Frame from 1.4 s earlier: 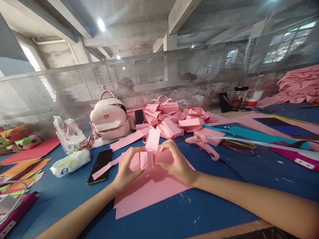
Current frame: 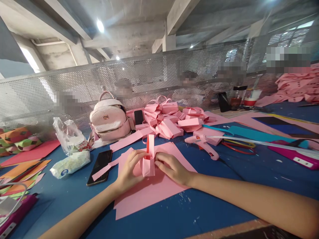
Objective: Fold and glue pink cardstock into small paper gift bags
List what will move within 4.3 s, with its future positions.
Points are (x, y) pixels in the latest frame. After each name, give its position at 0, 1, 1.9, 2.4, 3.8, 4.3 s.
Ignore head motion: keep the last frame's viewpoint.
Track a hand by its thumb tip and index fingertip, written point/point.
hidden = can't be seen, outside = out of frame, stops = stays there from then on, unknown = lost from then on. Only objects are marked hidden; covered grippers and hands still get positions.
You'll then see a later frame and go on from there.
folded pink cardstock bag: (149, 159) (141, 151) (140, 149) (142, 149) (144, 148) (137, 147)
pink hot glue gun: (200, 143) (200, 143) (168, 144) (169, 148) stops
left hand: (148, 171)/(151, 157) (140, 161)/(142, 150) (136, 162)/(142, 150) (139, 161)/(143, 151) (149, 170)/(143, 157) (142, 160)/(142, 166)
right hand: (155, 160)/(157, 168) (216, 146)/(216, 146) (168, 151)/(176, 158) (168, 154)/(178, 162) (169, 156)/(181, 164) (170, 157)/(181, 165)

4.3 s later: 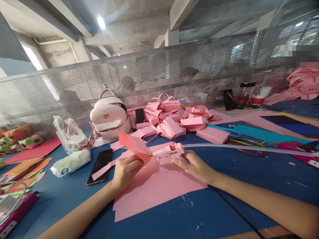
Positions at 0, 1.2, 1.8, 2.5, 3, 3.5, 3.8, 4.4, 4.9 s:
right hand: (171, 158)/(183, 166) (172, 160)/(177, 169) (172, 160)/(179, 169) (172, 159)/(182, 167) (172, 158)/(183, 166) (172, 157)/(182, 166) (172, 157)/(182, 166) (172, 157)/(175, 162) (172, 158)/(179, 164)

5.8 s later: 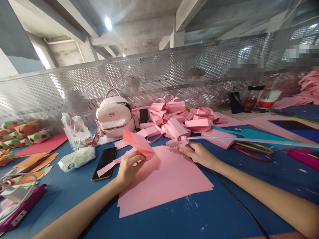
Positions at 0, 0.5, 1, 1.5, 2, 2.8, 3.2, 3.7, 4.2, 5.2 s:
folded pink cardstock bag: (140, 145) (140, 145) (141, 145) (141, 145) (147, 145) (146, 160) (146, 161) (145, 163) (145, 163) (148, 158)
pink hot glue gun: (180, 144) (184, 142) (190, 143) stops
left hand: (145, 158)/(144, 164) (147, 158)/(146, 164) (147, 158)/(146, 164) (147, 158)/(146, 164) (148, 161)/(149, 164) (142, 154)/(140, 165) (145, 155)/(142, 165) (147, 156)/(144, 166) (147, 157)/(145, 166) (140, 153)/(143, 146)
right hand: (179, 148)/(182, 153) (183, 146)/(185, 148) (189, 149)/(195, 150) (192, 148)/(201, 149) unknown

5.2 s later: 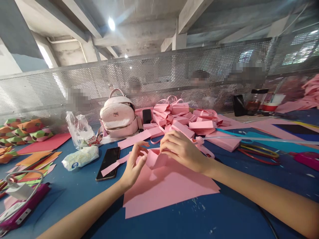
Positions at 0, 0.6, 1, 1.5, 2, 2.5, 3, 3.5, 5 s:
left hand: (147, 153)/(149, 147) (153, 159)/(152, 150) (151, 159)/(153, 150) (152, 160)/(154, 152) stops
right hand: (162, 149)/(162, 153) (172, 154)/(173, 158) (172, 154)/(173, 159) (171, 154)/(171, 158) (170, 154)/(171, 158) (170, 157)/(171, 160) (169, 159)/(170, 162) stops

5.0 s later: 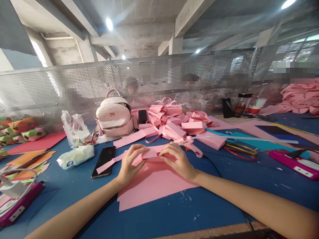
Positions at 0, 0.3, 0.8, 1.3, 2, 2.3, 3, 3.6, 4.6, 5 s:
folded pink cardstock bag: (152, 153) (152, 154) (153, 155) (152, 154) (154, 156) (154, 157) (155, 159) stops
left hand: (145, 157)/(149, 150) (145, 158)/(150, 152) (145, 159)/(150, 152) (148, 160)/(147, 148) (147, 156)/(150, 154) (148, 162)/(150, 158) (147, 167)/(148, 164) (147, 162)/(149, 159) (152, 166)/(154, 158) (149, 162)/(152, 162)

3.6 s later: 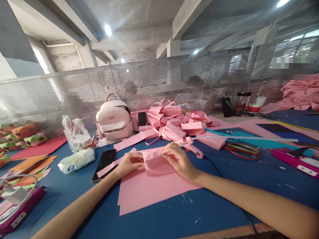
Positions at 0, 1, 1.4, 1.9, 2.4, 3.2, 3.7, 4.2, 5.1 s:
left hand: (147, 165)/(148, 161) (151, 168)/(153, 161) (148, 165)/(151, 164) (147, 163)/(148, 164) (146, 164)/(148, 165) (146, 166)/(148, 167) (148, 166)/(149, 166) (148, 166)/(150, 167) (150, 168)/(152, 169)
right hand: (164, 153)/(163, 158) (163, 159)/(161, 162) (163, 160)/(161, 163) (162, 161)/(161, 164) (163, 162)/(161, 164) (162, 162)/(160, 165) (162, 163)/(160, 166) (162, 164)/(160, 167) (161, 167)/(158, 168)

